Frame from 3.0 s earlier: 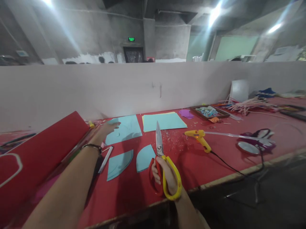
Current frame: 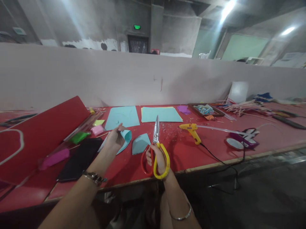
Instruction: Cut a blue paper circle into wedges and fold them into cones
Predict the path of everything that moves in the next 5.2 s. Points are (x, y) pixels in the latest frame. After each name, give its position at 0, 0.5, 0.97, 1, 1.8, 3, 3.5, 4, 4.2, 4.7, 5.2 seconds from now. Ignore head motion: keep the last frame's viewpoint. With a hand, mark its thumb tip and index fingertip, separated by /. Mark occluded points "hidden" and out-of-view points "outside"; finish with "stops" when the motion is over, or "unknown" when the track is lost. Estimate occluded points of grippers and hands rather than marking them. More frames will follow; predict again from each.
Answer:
red and yellow scissors: (156, 147) (157, 146) (157, 146) (157, 146) (152, 131) stops
pointed blue paper scrap: (126, 136) (124, 131) (123, 128) stops
blue paper wedge: (122, 147) (122, 147) (122, 147) (122, 147) (115, 159) (147, 148) (147, 149) (130, 151) (130, 157) (132, 154) (131, 152)
right hand: (149, 144)/(150, 150) (150, 144)/(151, 151) (150, 144)/(151, 151) (150, 144)/(151, 151) (151, 135)/(155, 132) (155, 147)/(156, 139) (156, 145)/(156, 145) (141, 158)/(138, 159) (141, 164)/(137, 167) (142, 164)/(139, 165) (150, 150)/(149, 151)

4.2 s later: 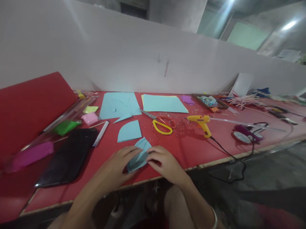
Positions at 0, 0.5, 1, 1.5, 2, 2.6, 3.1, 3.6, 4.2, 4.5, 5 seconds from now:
blue paper wedge: (139, 156) (142, 151) (145, 152) (137, 159) (137, 160) (137, 156) (139, 156) stops
left hand: (133, 169)/(141, 151) (137, 163)/(143, 160) (136, 148)/(131, 135) (128, 154)/(132, 154) (127, 165)/(138, 155) (130, 163)/(133, 163) (135, 164)/(136, 165) (135, 163)/(133, 165) (135, 160)/(130, 165) (135, 160)/(129, 167) (141, 164)/(134, 162)
right hand: (149, 161)/(145, 165) (151, 162)/(148, 163) (162, 145)/(160, 146) (149, 168)/(146, 160) (148, 168)/(147, 161) (151, 162)/(151, 164) (153, 161)/(153, 165) (151, 159)/(151, 163) (151, 159)/(152, 162) (157, 158)/(151, 161) (149, 162)/(150, 163)

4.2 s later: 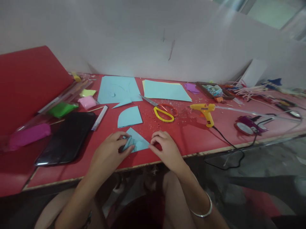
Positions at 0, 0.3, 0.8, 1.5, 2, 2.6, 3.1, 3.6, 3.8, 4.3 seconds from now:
left hand: (133, 145)/(129, 150) (133, 145)/(128, 151) (140, 149)/(133, 147) (137, 145)/(131, 151) (137, 150)/(129, 147) (134, 150)/(127, 148) (135, 149)/(131, 147) (136, 148)/(128, 150) (132, 151)/(124, 153) (132, 155)/(126, 160)
right hand: (150, 145)/(151, 147) (156, 144)/(150, 146) (148, 147)/(149, 148) (145, 147)/(149, 148) (147, 146)/(150, 149) (156, 147)/(155, 148) (147, 150)/(146, 145) (143, 148)/(146, 148) (144, 148)/(147, 148) (150, 151)/(149, 155)

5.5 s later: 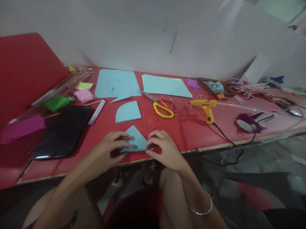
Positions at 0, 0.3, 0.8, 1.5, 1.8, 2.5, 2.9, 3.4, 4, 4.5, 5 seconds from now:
left hand: (127, 149)/(132, 150) (126, 159)/(132, 155) (131, 150)/(128, 153) (131, 143)/(123, 150) (132, 143)/(123, 150) (131, 143)/(123, 150) (138, 144)/(130, 142) (134, 145)/(123, 149) (127, 147)/(123, 148) (126, 148)/(121, 147) (134, 145)/(137, 141)
right hand: (146, 150)/(146, 149) (149, 153)/(150, 155) (152, 147)/(150, 149) (148, 140)/(151, 145) (150, 142)/(151, 145) (152, 141)/(151, 144) (148, 143)/(151, 144) (148, 142)/(151, 144) (137, 145)/(148, 140) (162, 142)/(152, 140) (152, 149)/(141, 144)

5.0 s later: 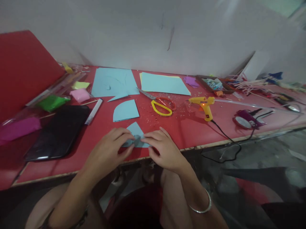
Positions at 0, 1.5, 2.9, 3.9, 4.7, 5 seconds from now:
blue paper wedge: (136, 136) (141, 143) (141, 140) (139, 139) stops
left hand: (132, 144)/(135, 140) (135, 152)/(129, 157) (127, 150)/(139, 143) (125, 149)/(137, 142) (123, 150)/(137, 142) (120, 153)/(136, 141)
right hand: (151, 148)/(139, 142) (145, 148)/(144, 151) (146, 138)/(148, 142) (130, 149)/(142, 122) (155, 135)/(153, 127) (161, 136)/(150, 125)

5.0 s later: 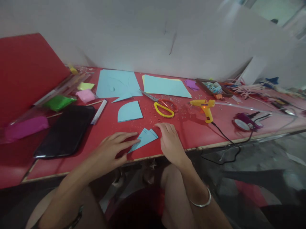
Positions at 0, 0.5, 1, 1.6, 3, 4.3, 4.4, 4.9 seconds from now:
blue paper wedge: (144, 138) (141, 140) (144, 136) (149, 133) (146, 131) stops
yellow hot glue gun: (205, 107) (205, 107) (205, 107) (205, 107) (181, 124) (179, 123) (179, 122) (176, 121)
left hand: (126, 152)/(140, 141) (123, 155)/(139, 140) (135, 162)/(145, 140) (152, 155)/(152, 136) (153, 150)/(148, 132) (154, 150)/(148, 132) stops
right hand: (165, 136)/(154, 126) (146, 144)/(138, 136) (155, 133)/(151, 137) (206, 125)/(204, 126) (184, 132)/(185, 123) (187, 130)/(185, 122) (186, 130)/(185, 123) (183, 128)/(182, 120)

